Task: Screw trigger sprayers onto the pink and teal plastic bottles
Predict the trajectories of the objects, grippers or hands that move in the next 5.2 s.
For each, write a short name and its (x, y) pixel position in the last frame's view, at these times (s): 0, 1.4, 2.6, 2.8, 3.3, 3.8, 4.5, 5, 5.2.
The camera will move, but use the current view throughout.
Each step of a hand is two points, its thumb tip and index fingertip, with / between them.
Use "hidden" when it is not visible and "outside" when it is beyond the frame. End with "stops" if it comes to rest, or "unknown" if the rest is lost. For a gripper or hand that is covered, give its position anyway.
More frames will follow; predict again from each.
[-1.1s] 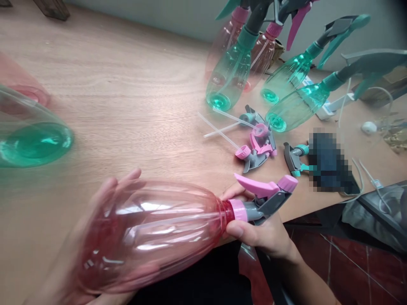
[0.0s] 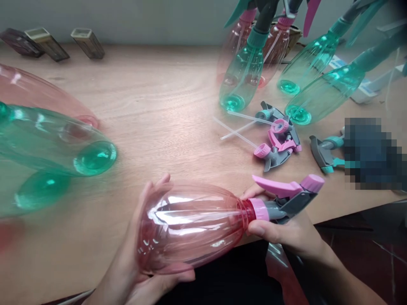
pink plastic bottle: (194, 229) (204, 220) (206, 211) (207, 207) (212, 201) (208, 206) (209, 224) (204, 228) (204, 220)
pink and grey trigger sprayer: (287, 200) (286, 200) (289, 200) (290, 198) (293, 193) (291, 198) (289, 197) (289, 202) (285, 198)
left hand: (192, 267)/(152, 186) (180, 245)/(154, 195) (173, 241)/(156, 195) (181, 242)/(155, 195) (165, 232)/(169, 202) (165, 242)/(167, 213) (169, 262)/(130, 197) (171, 280)/(146, 197) (179, 256)/(156, 195)
right hand: (241, 230)/(241, 205) (247, 219)/(246, 205) (251, 220)/(248, 207) (253, 214)/(250, 204) (259, 205)/(254, 198) (246, 213)/(250, 202) (252, 213)/(247, 201) (248, 221)/(244, 203) (248, 219)/(242, 203)

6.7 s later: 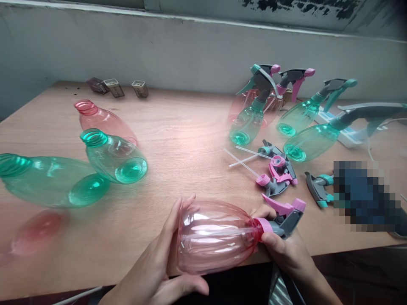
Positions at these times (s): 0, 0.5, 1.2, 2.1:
pink and grey trigger sprayer: (283, 219) (286, 219) (291, 225) (291, 233)
left hand: (197, 286)/(177, 204) (197, 273)/(181, 207) (194, 268)/(179, 205) (192, 258)/(179, 203)
right hand: (257, 233)/(251, 228) (269, 225)/(256, 236) (262, 229)/(255, 235) (256, 231)/(252, 226)

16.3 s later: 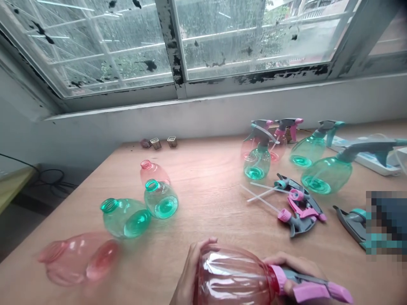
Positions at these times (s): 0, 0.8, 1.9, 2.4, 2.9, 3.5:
pink plastic bottle: (234, 278) (245, 273) (280, 157) stops
pink and grey trigger sprayer: (310, 286) (309, 253) (290, 129) (293, 128) stops
teal plastic bottle: (162, 200) (162, 200) (162, 200) (162, 200) (162, 200) (180, 214)
right hand: (272, 282)/(262, 272) (289, 260)/(277, 247) (282, 136)/(299, 139) (312, 152)/(337, 136) (296, 208)/(293, 194) (300, 212)/(299, 197)

